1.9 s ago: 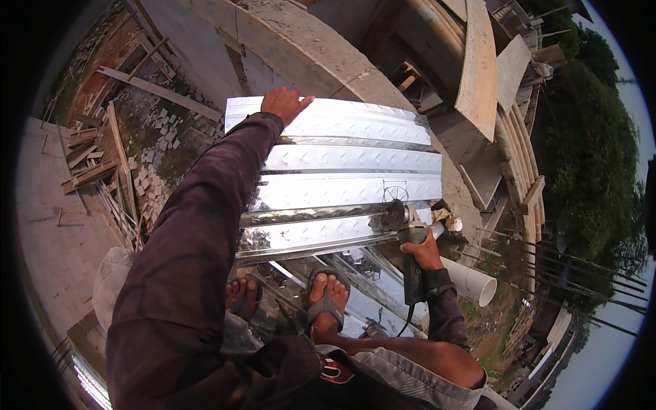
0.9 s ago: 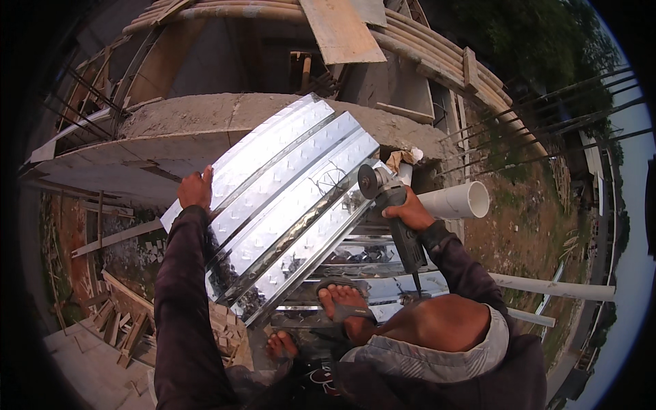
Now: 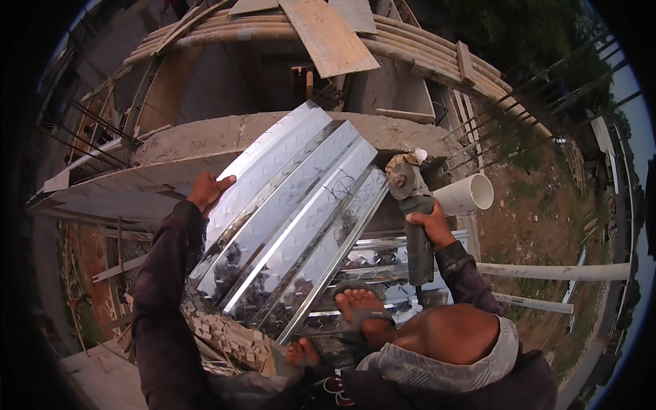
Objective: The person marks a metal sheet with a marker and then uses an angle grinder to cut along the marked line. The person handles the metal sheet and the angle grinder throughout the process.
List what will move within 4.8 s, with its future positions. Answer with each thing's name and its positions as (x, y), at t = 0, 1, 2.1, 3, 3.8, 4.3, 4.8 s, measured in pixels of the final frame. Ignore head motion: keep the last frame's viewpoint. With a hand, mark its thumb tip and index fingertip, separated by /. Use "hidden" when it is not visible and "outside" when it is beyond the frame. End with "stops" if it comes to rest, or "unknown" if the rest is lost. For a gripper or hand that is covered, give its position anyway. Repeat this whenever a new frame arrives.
corrugated metal sheet with circle mark: (292, 210) (269, 180) (297, 217) (280, 215) (282, 214) (284, 211) (287, 210)
angle grinder: (415, 215) (462, 240) (386, 146) (336, 182) (328, 183) (331, 176) (331, 175)
left hand: (232, 174)/(222, 192) (199, 225)/(219, 234) (250, 233)/(228, 209) (247, 118)/(236, 118) (247, 121)/(235, 118) (255, 121)/(242, 117) (256, 121)/(244, 117)
right hand: (409, 217)/(416, 201) (460, 240)/(467, 217) (376, 132)/(377, 127) (326, 172)/(328, 162) (318, 177)/(325, 164) stops

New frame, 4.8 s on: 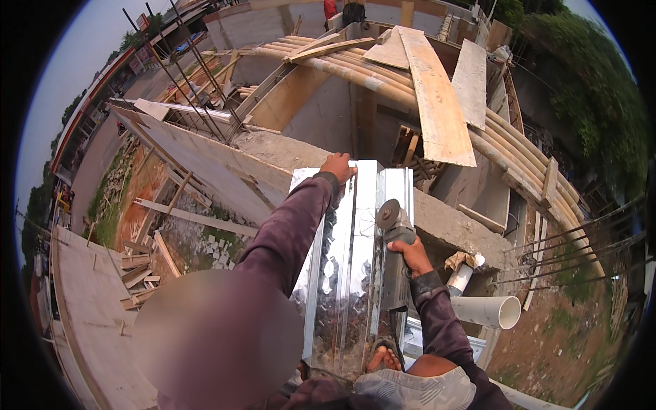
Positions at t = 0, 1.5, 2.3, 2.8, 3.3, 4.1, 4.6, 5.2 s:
angle grinder: (398, 246) (407, 252) (394, 270) (395, 270) (397, 269) (396, 266) stops
left hand: (356, 170)/(346, 161) (355, 171)/(345, 162) (330, 243)/(318, 219) (328, 244)/(315, 218) (329, 244)/(316, 219) (332, 243)/(321, 221) stops
right hand: (390, 244)/(396, 233) (402, 247)/(410, 237) (388, 265)/(397, 252) (388, 265)/(398, 252) (390, 265)/(397, 250) (390, 264)/(396, 248) stops

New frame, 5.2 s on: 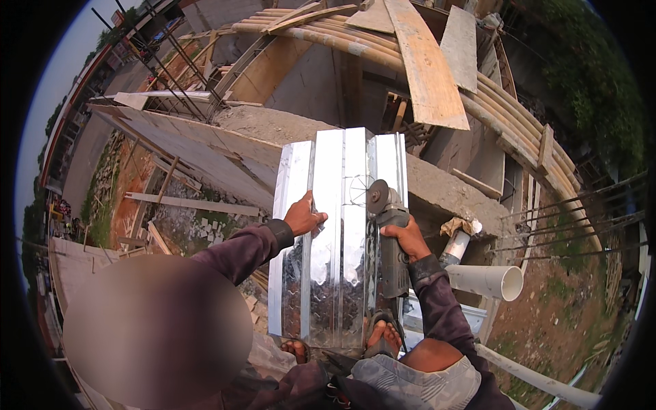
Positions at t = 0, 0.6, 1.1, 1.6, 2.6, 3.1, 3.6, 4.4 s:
corrugated metal sheet with circle mark: (336, 234) (339, 232) (316, 227) (333, 222) (338, 161) (353, 195) (345, 219) (350, 231)
angle grinder: (392, 232) (416, 235) (405, 236) (421, 251) (463, 305) (473, 308) (452, 299) (428, 271)
left hand: (325, 216)/(312, 196) (307, 213)/(298, 197) (274, 202)/(268, 202) (277, 199)/(279, 202) (249, 149)/(255, 145) (275, 179)/(279, 175) (281, 213)/(290, 217) (305, 253)/(302, 259)
right hand: (383, 228)/(391, 214) (412, 229)/(419, 216) (409, 230)/(416, 217) (417, 243)/(425, 231) (463, 303)/(474, 284) (480, 303)/(483, 288) (454, 295)/(463, 279) (419, 268)/(440, 244)

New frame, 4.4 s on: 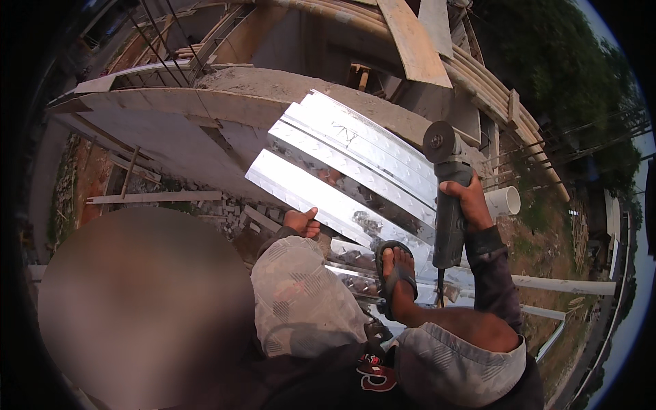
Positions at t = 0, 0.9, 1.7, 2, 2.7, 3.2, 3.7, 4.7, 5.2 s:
corrugated metal sheet with circle mark: (354, 179) (357, 165) (347, 163) (347, 161) (348, 158) (345, 122) (327, 93) (422, 29) (345, 88)
angle grinder: (450, 192) (476, 213) (506, 200) (484, 197) (461, 190) (503, 215) (511, 226) (512, 223) (509, 208)
left hand: (311, 205)/(307, 213) (268, 81)/(259, 101) (221, 104)/(236, 119) (234, 94)/(242, 112) (253, 88)/(255, 111) outside/(252, 2) outside outside (293, 101)/(266, 75)
right hand: (446, 187)/(454, 170) (479, 209)/(481, 198) (513, 197)/(507, 182) (488, 194)/(487, 180) (462, 191)/(465, 170) (507, 211)/(508, 198) (513, 222)/(514, 211) (517, 219)/(515, 209) (514, 204)/(512, 195)

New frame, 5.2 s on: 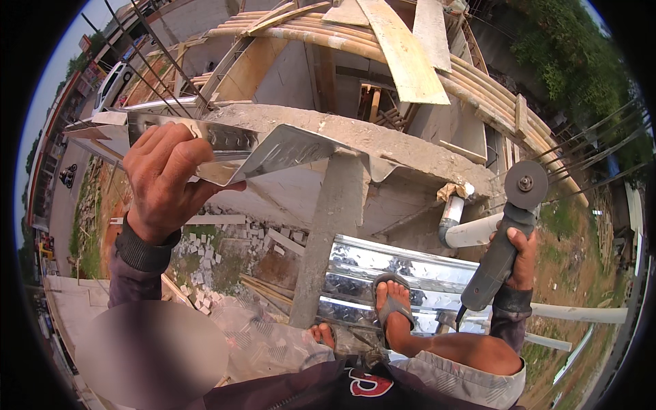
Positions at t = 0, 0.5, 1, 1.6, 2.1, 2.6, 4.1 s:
corrugated metal sheet with circle mark: (277, 147) (265, 77) (317, 179) (327, 192) (330, 191) (326, 190) (349, 167)
angle grinder: (507, 234) (502, 224) (509, 236) (440, 229) (430, 225) (430, 222) (386, 218)
left hand: (233, 168)/(201, 153) (179, 107)/(178, 88) (290, 239)/(286, 241) (310, 264)/(325, 251) (269, 234)/(259, 222) (260, 190)/(259, 176) (306, 170)/(312, 162)
right hand: (512, 230)/(512, 218) (507, 219)/(507, 208) (511, 230)/(511, 217) (437, 226)/(443, 208) (422, 222)/(428, 207) (423, 222)/(427, 204) (376, 223)/(379, 196)

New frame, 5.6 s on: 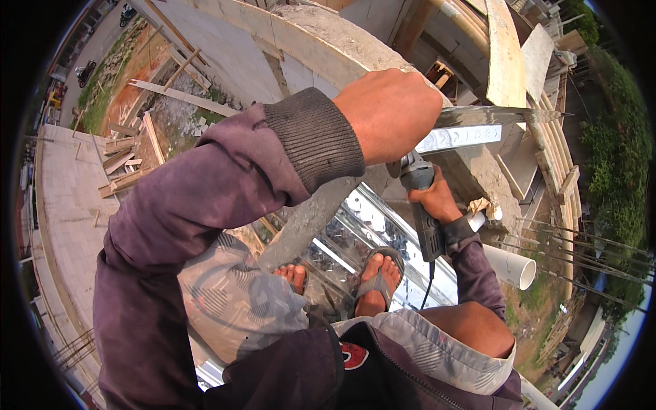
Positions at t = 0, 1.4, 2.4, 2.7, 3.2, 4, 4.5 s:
corrugated metal sheet with circle mark: (461, 127) (427, 208) (423, 104) (418, 106) (412, 111) (416, 111) (401, 109)
angle grinder: (421, 195) hidden (449, 238) (421, 192) (417, 187) (422, 184) (434, 182)
left hand: (398, 117)/(401, 111) (418, 292)/(434, 262) (378, 74)/(402, 60) (394, 60)/(402, 57) (410, 81)/(404, 72) (385, 71)/(401, 68) (390, 54)/(399, 59)
right hand: (409, 193)/(423, 167) (451, 282)/(465, 273) (438, 241)/(457, 216) (413, 193)/(430, 163) (407, 188)/(423, 160) (413, 187)/(427, 160) (428, 185)/(440, 156)

